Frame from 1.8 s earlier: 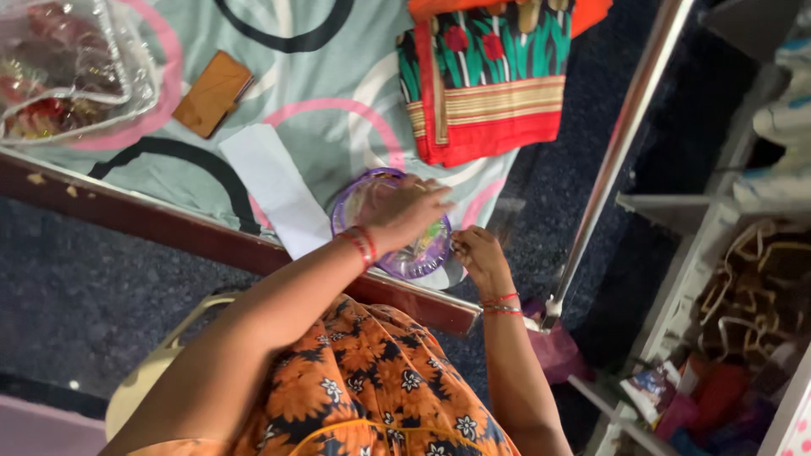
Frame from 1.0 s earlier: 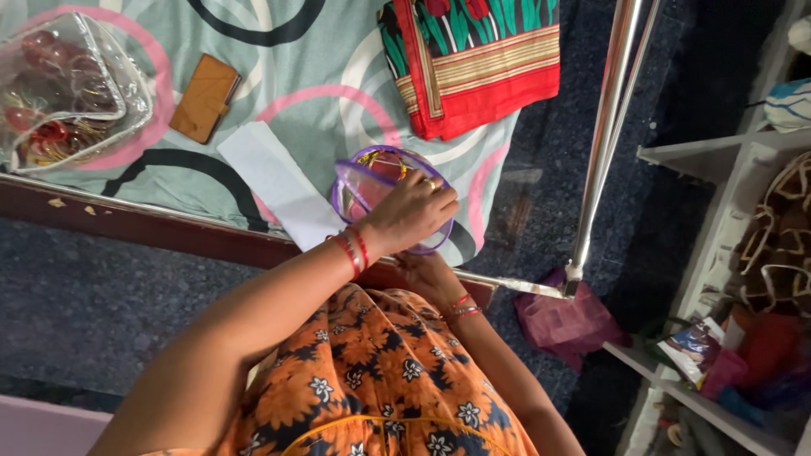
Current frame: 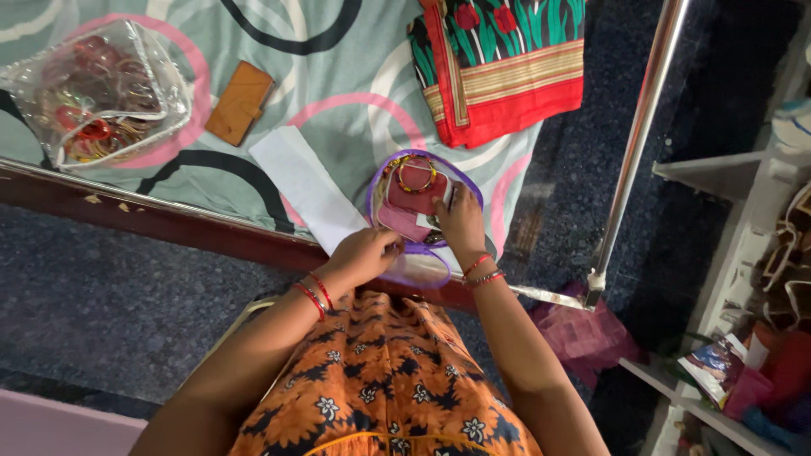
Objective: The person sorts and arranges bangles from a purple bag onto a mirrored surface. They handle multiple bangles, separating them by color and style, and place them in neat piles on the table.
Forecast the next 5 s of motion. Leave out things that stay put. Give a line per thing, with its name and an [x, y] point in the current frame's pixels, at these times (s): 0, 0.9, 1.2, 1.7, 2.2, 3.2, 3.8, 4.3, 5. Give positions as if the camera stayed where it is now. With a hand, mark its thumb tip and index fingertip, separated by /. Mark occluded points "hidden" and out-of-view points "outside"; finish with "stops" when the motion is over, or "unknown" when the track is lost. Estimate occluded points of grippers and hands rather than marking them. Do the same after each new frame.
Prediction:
round purple-trimmed bangle bag: [422, 209] [403, 206] stops
small red pouch with white trim: [417, 189] [396, 210] [352, 173] [301, 195] [303, 217] [286, 202] [318, 118] [312, 102] [312, 102]
flat pink pouch: [403, 219] [403, 219] [380, 200] [370, 196] [337, 220] [295, 211] [310, 124] [306, 113] [306, 113]
yellow and red beaded bangle: [416, 174] [384, 218] [346, 190] [297, 214] [292, 233] [274, 239] [391, 249] [359, 219] [322, 126]
left hand: [397, 251]/[395, 246] [386, 213]/[389, 193] [347, 181]/[346, 164] [295, 201]/[302, 191] [297, 220]/[311, 208] [276, 202]/[289, 198] [312, 124]/[308, 117] [330, 171]/[338, 162] [316, 127]/[314, 109]
right hand: [436, 199]/[454, 181] [417, 224]/[417, 197] [431, 207]/[440, 192] [406, 213]/[404, 212] [401, 236]/[397, 219] [297, 248]/[305, 232] [403, 268]/[415, 264] [368, 238]/[380, 230] [412, 211]/[411, 176]

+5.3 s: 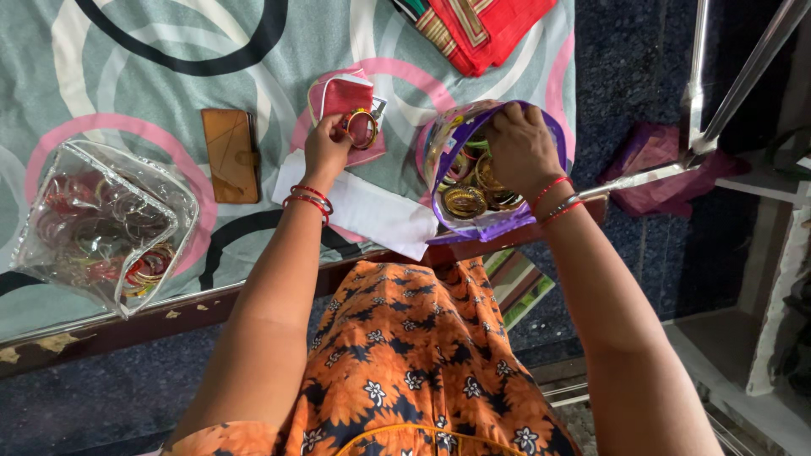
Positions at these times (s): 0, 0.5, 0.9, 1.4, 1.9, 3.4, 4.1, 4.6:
stack of green bangles: [487, 137] [483, 137] [493, 169] [402, 186] [381, 191] [399, 198] [413, 224] [416, 233]
dark metallic bangles: hidden hidden hidden hidden hidden [400, 193] [408, 246] [427, 249]
left hand: [354, 135]/[344, 117] [351, 143]/[344, 126] [416, 188]/[412, 177] [420, 196]/[406, 171] [396, 200]/[382, 176] [408, 225]/[382, 164] [402, 214]/[415, 196] [410, 245]/[415, 213]
right hand: [496, 147]/[491, 131] [501, 152]/[494, 136] [502, 191]/[506, 178] [484, 185]/[482, 172] [509, 144]/[508, 132] [414, 218]/[406, 211] [430, 252]/[412, 223] [434, 227]/[424, 216]

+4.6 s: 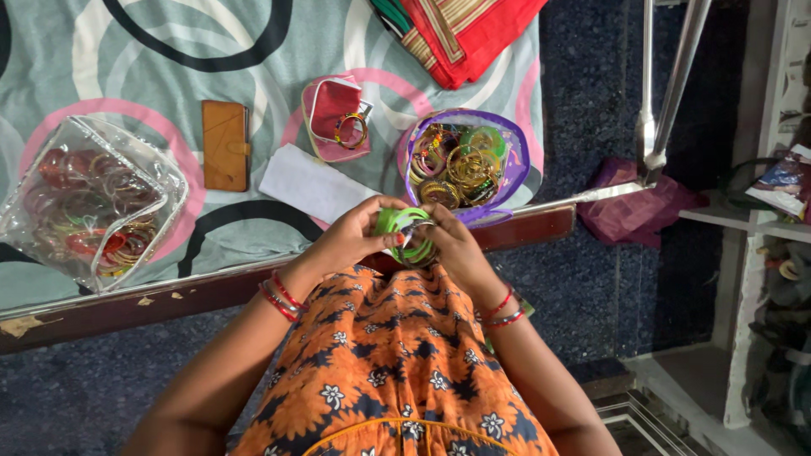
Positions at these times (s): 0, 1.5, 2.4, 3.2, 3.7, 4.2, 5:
stack of green bangles: [405, 232] [323, 246] [289, 258] [290, 260] [286, 253] [276, 261] [292, 250]
dark metallic bangles: [416, 246] [413, 183] [360, 126] [348, 87] stops
yellow and red beaded bangle: hidden hidden hidden hidden [413, 142] [352, 112] [352, 112]
left hand: [401, 238]/[407, 211] [338, 248]/[334, 223] [299, 250]/[297, 238] [301, 249]/[298, 237] [297, 246]/[294, 235] [288, 251]/[284, 239] [306, 243]/[302, 231]
right hand: [424, 225]/[414, 215] [417, 194]/[407, 173] [371, 141]/[351, 111] [359, 105]/[352, 102] [368, 141]/[364, 131] [343, 81]/[350, 75] [415, 141]/[387, 120]

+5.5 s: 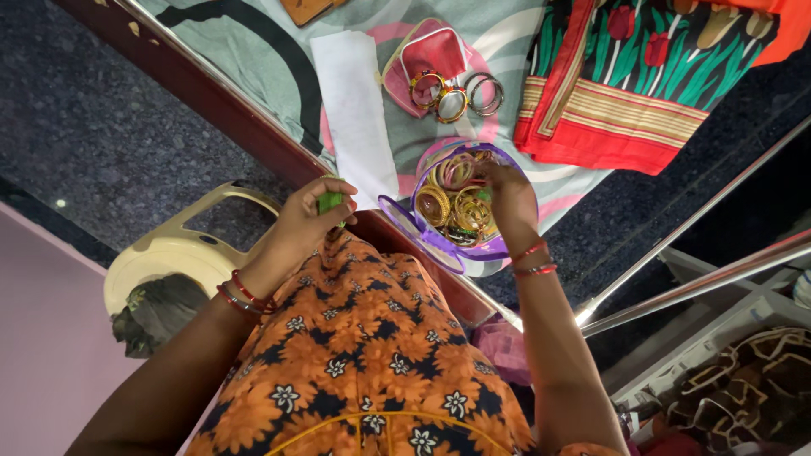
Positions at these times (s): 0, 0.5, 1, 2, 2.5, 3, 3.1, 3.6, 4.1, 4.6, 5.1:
stack of green bangles: [332, 204] [325, 200] [306, 198] [295, 183] [366, 183] [370, 190] [369, 190] [366, 190] [380, 192] [364, 192] [346, 188]
thin red bangle: hidden [432, 173] [339, 169] [337, 113] stops
textured gold bangle: hidden hidden hidden hidden hidden [487, 229] [513, 202] [500, 135] stops
textured gold bangle: hidden hidden hidden hidden hidden [500, 234] [527, 207] [541, 143] stops
thin dull gold bangles: hidden hidden hidden hidden hidden hidden hidden hidden hidden [462, 207] [452, 168]
left hand: [351, 208]/[355, 195] [344, 206]/[347, 194] [327, 200]/[331, 187] [317, 185]/[320, 173] [384, 189]/[387, 183] [389, 199]/[393, 189] [387, 198]/[391, 188] [384, 199]/[387, 190] [399, 201]/[403, 195] [380, 199]/[384, 184] [362, 190]/[364, 176]
right hand: [492, 180]/[481, 165] [437, 179]/[434, 169] [350, 185]/[352, 179] [435, 177]/[436, 168] [509, 241]/[514, 228] [506, 233]/[518, 219] [532, 217]/[539, 211] [568, 172]/[572, 172] [512, 224]/[516, 214] [467, 221]/[473, 204] [511, 237]/[525, 216]

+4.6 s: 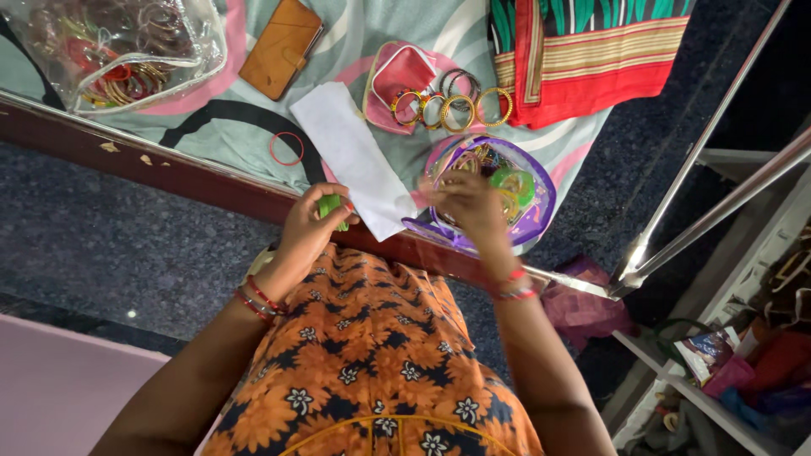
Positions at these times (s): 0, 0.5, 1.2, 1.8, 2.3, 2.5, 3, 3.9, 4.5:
stack of green bangles: [332, 208] [315, 210] [324, 215] [415, 210] [383, 187] [343, 161] [345, 160] [310, 216] [313, 212]
thin dull gold bangles: [428, 190] [402, 154] stops
wide ornate gold bangle: hidden hidden [475, 206] [442, 212] [413, 185] [374, 156] [373, 151] [331, 154] [331, 154]
stack of yellow bangles: hidden hidden [490, 204] [468, 207] [466, 203] [493, 213] [518, 220] hidden hidden
left hand: [348, 209]/[348, 194] [329, 207]/[328, 194] [345, 213]/[349, 202] [444, 224]/[449, 219] [413, 207]/[410, 205] [385, 176]/[372, 173] [389, 171]/[374, 151] [331, 218]/[331, 209] [335, 212]/[334, 204]
right hand: [441, 201]/[440, 183] [495, 201]/[501, 176] [484, 220]/[494, 195] [448, 232]/[449, 231] [460, 223]/[465, 233] [490, 230]/[481, 229] [506, 235]/[502, 230] [425, 193]/[442, 184] [434, 196]/[461, 180]

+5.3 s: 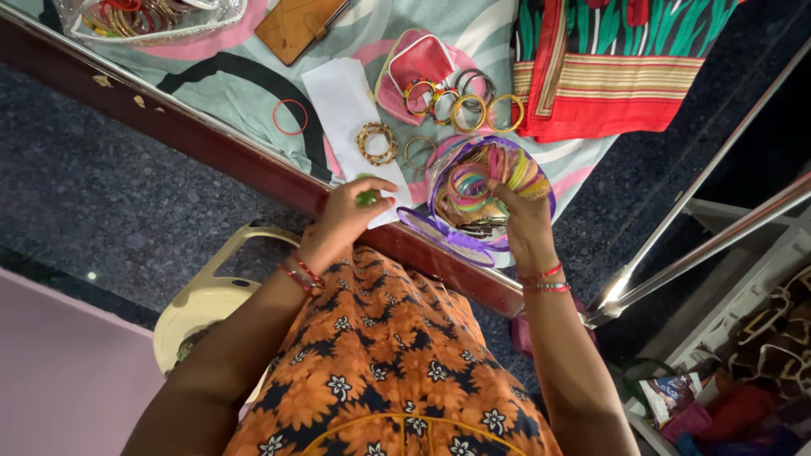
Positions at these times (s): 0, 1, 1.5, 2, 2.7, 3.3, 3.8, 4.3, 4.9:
stack of green bangles: [367, 194] [394, 185] [410, 179] [397, 168] [335, 73] [328, 57] [381, 164] [411, 202] [404, 199]
stack of yellow bangles: [533, 187] [490, 219] [500, 213] [513, 211] [574, 238] [570, 223] [509, 193] [464, 204] [454, 196]
bunch of multicoloured thin bangles: [494, 175] [470, 183] [476, 181] [464, 165] [399, 60] [405, 57] [335, 69] stops
left hand: [394, 204]/[396, 194] [465, 206]/[465, 199] [468, 213]/[460, 202] [458, 188]/[456, 182] [394, 84]/[377, 82] [379, 78]/[369, 53] [373, 140]/[396, 128] [438, 225]/[446, 208] [441, 225]/[443, 220]
right hand: [492, 183]/[505, 159] [487, 204]/[480, 196] [488, 210]/[481, 197] [479, 212]/[471, 189] [545, 234]/[537, 216] [547, 226]/[543, 214] [496, 210]/[485, 203] [448, 230]/[440, 214] [448, 225]/[443, 209]

